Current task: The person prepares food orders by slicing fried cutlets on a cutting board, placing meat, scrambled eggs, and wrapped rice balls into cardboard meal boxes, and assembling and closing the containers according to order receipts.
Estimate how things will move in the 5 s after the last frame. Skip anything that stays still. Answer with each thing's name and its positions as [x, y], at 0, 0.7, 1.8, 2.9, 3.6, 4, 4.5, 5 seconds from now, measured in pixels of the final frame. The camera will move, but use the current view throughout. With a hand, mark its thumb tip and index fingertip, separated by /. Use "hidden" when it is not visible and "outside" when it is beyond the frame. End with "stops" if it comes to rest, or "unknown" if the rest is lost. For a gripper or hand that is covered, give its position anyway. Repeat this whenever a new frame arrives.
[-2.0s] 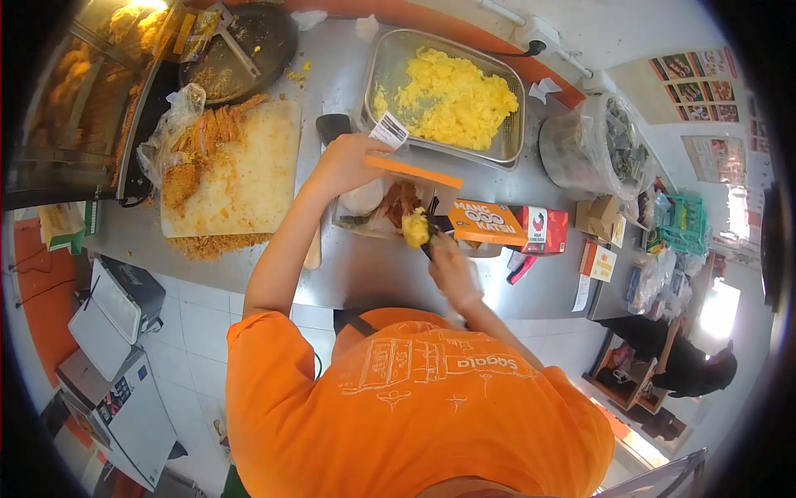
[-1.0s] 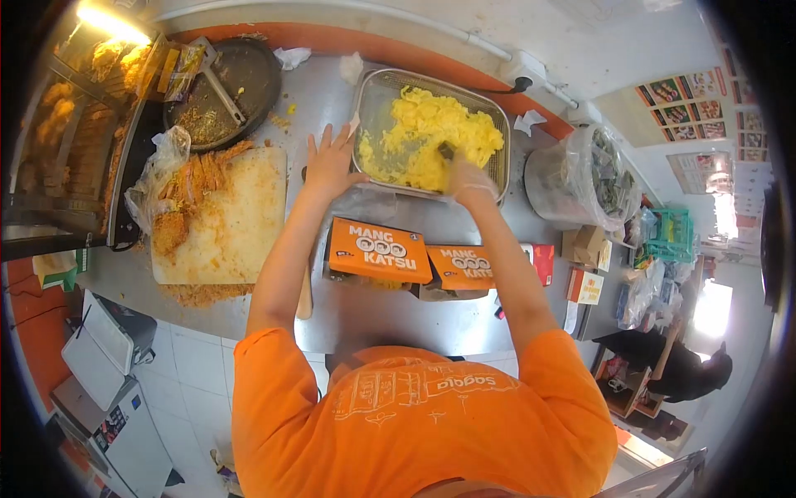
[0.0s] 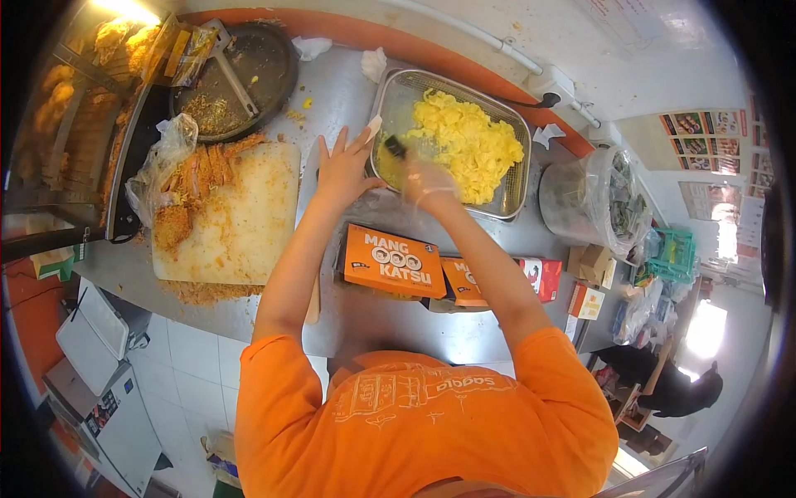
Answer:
black serving scoop: [396, 147] [420, 157] [497, 301] [464, 154] stops
orange Mang Katsu meal box: [463, 283] [463, 283] [487, 300] [478, 289] stops
short white order receipt: [373, 126] hidden [473, 245] hidden hidden hidden [574, 341] [466, 370]
small brown sauce packet: hidden hidden hidden hidden hidden [659, 230] [568, 361] [464, 391]
small brown sauce packet: hidden hidden hidden hidden hidden [658, 232] [570, 360] [473, 390]
left hand: [380, 186]/[371, 137] [374, 178]/[363, 139] [462, 289]/[472, 261] [508, 307]/[497, 299] [544, 268]/[534, 264] [519, 335]/[509, 331] [560, 359]/[567, 348] [448, 386]/[452, 383]
right hand: [408, 166]/[416, 163] [444, 164]/[448, 176] [511, 334]/[512, 327] [640, 253]/[636, 250] [636, 206]/[634, 206] [661, 234]/[662, 225] [573, 360]/[569, 356] [478, 390]/[478, 386]

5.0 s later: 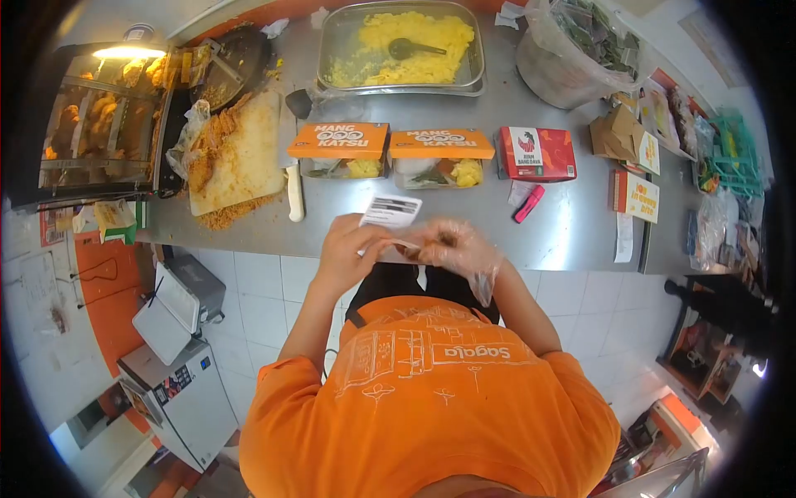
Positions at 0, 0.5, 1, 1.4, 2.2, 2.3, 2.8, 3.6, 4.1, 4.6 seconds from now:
short white order receipt: [391, 212] [362, 155] [343, 170] [308, 143] [454, 216] [454, 214] [452, 213] [449, 226] stops
small brown sauce packet: [407, 250] [358, 193] [368, 217] [321, 169] hidden hidden hidden hidden hidden hidden
small brown sauce packet: [420, 250] [379, 192] [420, 195] [472, 182] hidden hidden hidden hidden hidden hidden
pink highlighter: [529, 204] [529, 204] [529, 204] [529, 204] [523, 230] [490, 257] [468, 240] [450, 266] [430, 273] [528, 214]
left hand: [385, 242]/[385, 235] [353, 186]/[353, 181] [340, 203]/[340, 198] [313, 164]/[313, 160] [444, 237]/[437, 203] [446, 260]/[439, 220] [436, 236]/[442, 210] [439, 280]/[436, 228] [431, 276]/[425, 233] [413, 205]/[420, 186]
right hand: [425, 249]/[425, 244] [378, 196]/[373, 170] [424, 188]/[419, 187] [471, 189]/[471, 182] [515, 227]/[522, 227] [485, 246]/[492, 249] [462, 232]/[464, 233] [440, 258]/[445, 253] [420, 266]/[426, 254] [489, 191]/[507, 176]

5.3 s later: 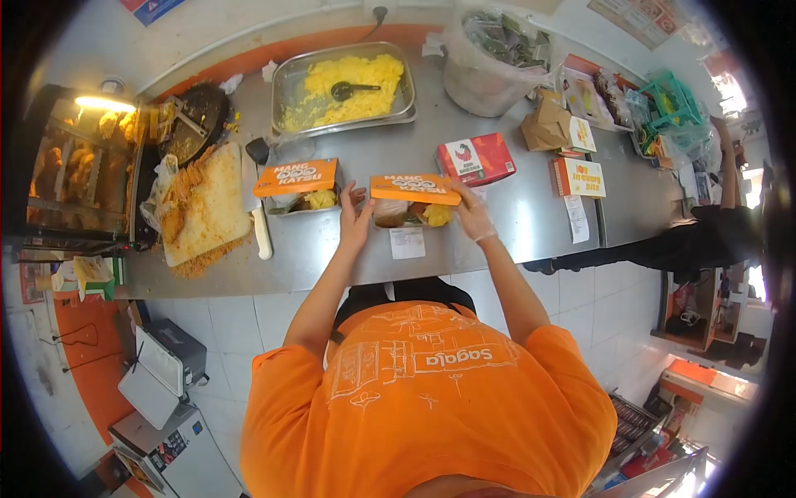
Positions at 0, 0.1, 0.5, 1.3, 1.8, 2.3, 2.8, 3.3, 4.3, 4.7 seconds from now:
orange Mang Katsu meal box: [298, 186] [298, 186] [298, 186] [298, 186] [298, 186] [298, 188] [305, 192] [310, 201] [318, 247] [320, 245]
left hand: [369, 202]/[355, 185] [372, 197]/[364, 174] [367, 202]/[370, 184] [414, 233]/[417, 201] [418, 230]/[414, 192] [287, 202]/[249, 187] [261, 201]/[257, 173] [296, 222]/[253, 194] [289, 274]/[278, 243] [303, 276]/[308, 246]
right hand: [454, 198]/[449, 185] [456, 197]/[451, 183] [452, 202]/[446, 187] [432, 232]/[429, 205] [434, 224]/[427, 206] [323, 181]/[329, 154] [329, 176]/[328, 166] [335, 197]/[331, 182] [343, 267]/[336, 232] [339, 270]/[318, 249]

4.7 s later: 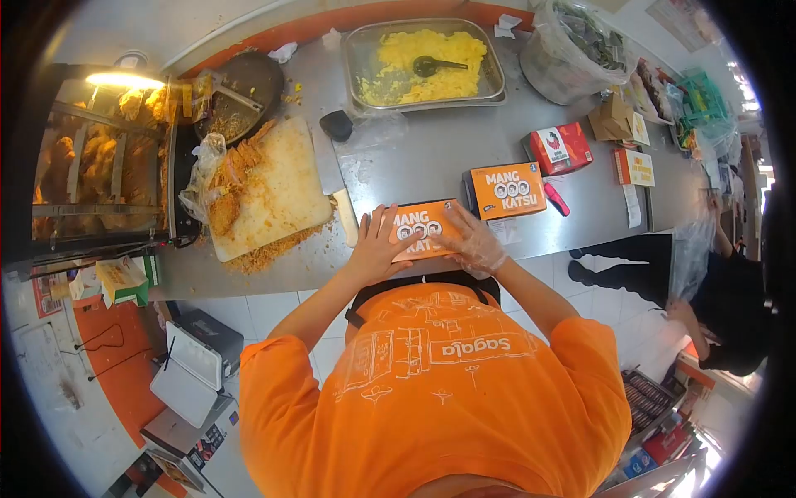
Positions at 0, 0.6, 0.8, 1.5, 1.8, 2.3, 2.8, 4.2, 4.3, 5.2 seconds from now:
orange Mang Katsu meal box: [420, 230] [430, 226] [435, 224] [534, 186] [522, 183] [509, 179] [535, 142] [542, 135] stops
red and white meal box: [558, 148] [558, 148] [558, 148] [558, 148] [558, 148] [559, 149] [594, 158] hidden hidden hidden
left hand: [411, 266]/[421, 234] [433, 256]/[439, 215] [431, 256]/[433, 211] [529, 217]/[544, 174] [517, 177]/[494, 156] [496, 177]/[491, 176] [523, 131]/[501, 130] [269, 380]/[270, 376] [238, 381]/[239, 378] [108, 343]/[108, 338]
right hand: [450, 258]/[433, 237] [512, 235]/[529, 225] [508, 235]/[514, 231] [558, 228]/[556, 226] [578, 239]/[575, 238] [576, 166]/[571, 132] [602, 172]/[614, 145] [200, 355]/[186, 316] [169, 343]/[154, 317] [30, 307]/[22, 295]

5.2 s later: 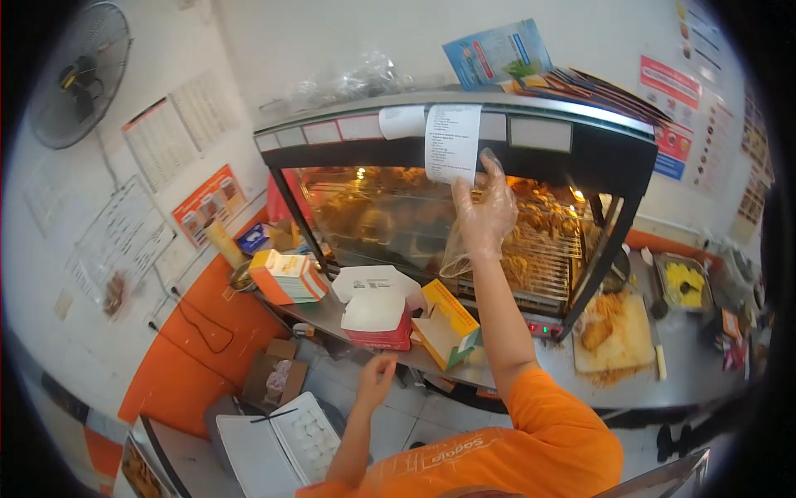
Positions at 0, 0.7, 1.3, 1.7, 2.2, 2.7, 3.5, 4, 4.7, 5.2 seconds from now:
long white order receipt: [451, 143] [386, 285] [363, 316] [378, 296] [410, 257] [425, 267] [450, 280] [379, 258] [411, 236] [528, 170]
sliding glass warmer door: [379, 222] [379, 222] [379, 222] [379, 222] [379, 222] [403, 225] [490, 240] [498, 247] stops
left hand: [395, 364]/[395, 359] [359, 324]/[380, 312] [342, 287]/[357, 269] [353, 261]/[373, 244] [364, 221]/[382, 212] [328, 216]/[315, 217] [393, 249]/[379, 220] [369, 249]/[397, 256] [402, 216]/[415, 196] [521, 115]/[524, 103]
right hand: [461, 182]/[487, 159] [415, 307]/[423, 293] [394, 371]/[391, 366] [412, 352]/[409, 352] [434, 306]/[431, 305] [433, 284]/[432, 279] [448, 289]/[462, 293] [386, 280]/[388, 281] [420, 295]/[415, 292] [527, 236]/[524, 233]

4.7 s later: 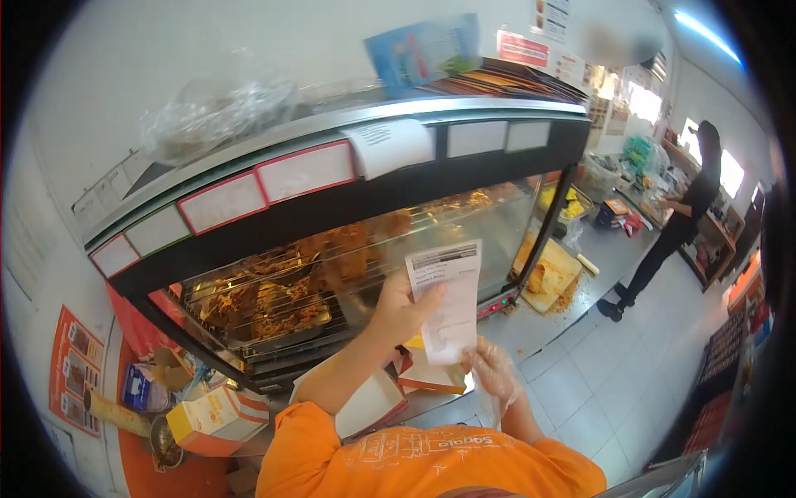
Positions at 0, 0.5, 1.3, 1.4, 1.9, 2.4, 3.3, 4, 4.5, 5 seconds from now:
long white order receipt: [448, 300] [539, 175] [551, 162] [557, 158] [565, 164] [569, 164] [553, 158] hidden hidden hidden
left hand: [443, 283]/[443, 250] [540, 123]/[547, 111] [540, 128]/[551, 113] [542, 127]/[558, 112] [556, 135]/[572, 120] [557, 125]/[570, 119] [561, 142]/[535, 118] [463, 405]/[454, 398] outside outside
right hand: [466, 351]/[456, 352] [533, 235]/[524, 234] [560, 287]/[554, 291] [563, 297]/[558, 303] [565, 313]/[562, 316] [560, 317]/[558, 319] [558, 337]/[559, 340] [468, 420]/[461, 421] outside outside

